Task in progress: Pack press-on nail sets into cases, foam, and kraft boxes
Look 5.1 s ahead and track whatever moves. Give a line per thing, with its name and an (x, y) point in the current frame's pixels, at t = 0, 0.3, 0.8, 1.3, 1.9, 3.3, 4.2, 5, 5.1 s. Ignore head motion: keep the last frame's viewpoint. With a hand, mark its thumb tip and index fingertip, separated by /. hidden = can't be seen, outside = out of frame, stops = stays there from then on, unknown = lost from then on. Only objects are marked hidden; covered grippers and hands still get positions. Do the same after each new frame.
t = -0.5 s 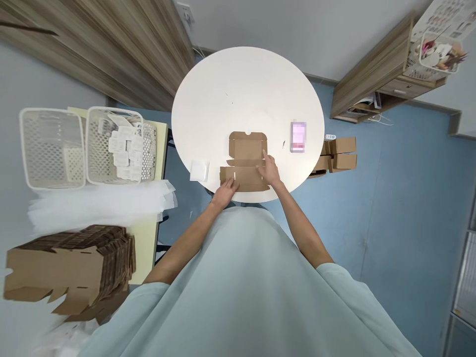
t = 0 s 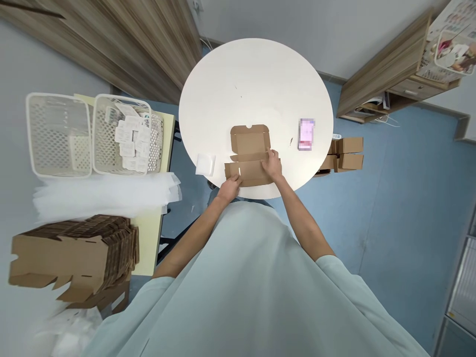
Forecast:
left hand: (237, 187)/(244, 183) (241, 185)/(244, 183) (237, 184)/(238, 172) (237, 176)/(239, 166) (237, 178)/(235, 177) (238, 178)/(237, 178) (239, 179)/(238, 179) (211, 168)/(198, 161) (212, 168)/(203, 160)
right hand: (263, 161)/(267, 148) (260, 156)/(262, 148) (256, 185)/(262, 156) (256, 186)/(262, 158) (256, 187)/(261, 159) (277, 179)/(276, 181) (271, 177)/(271, 178) (277, 177)/(278, 182) (277, 176)/(277, 181)

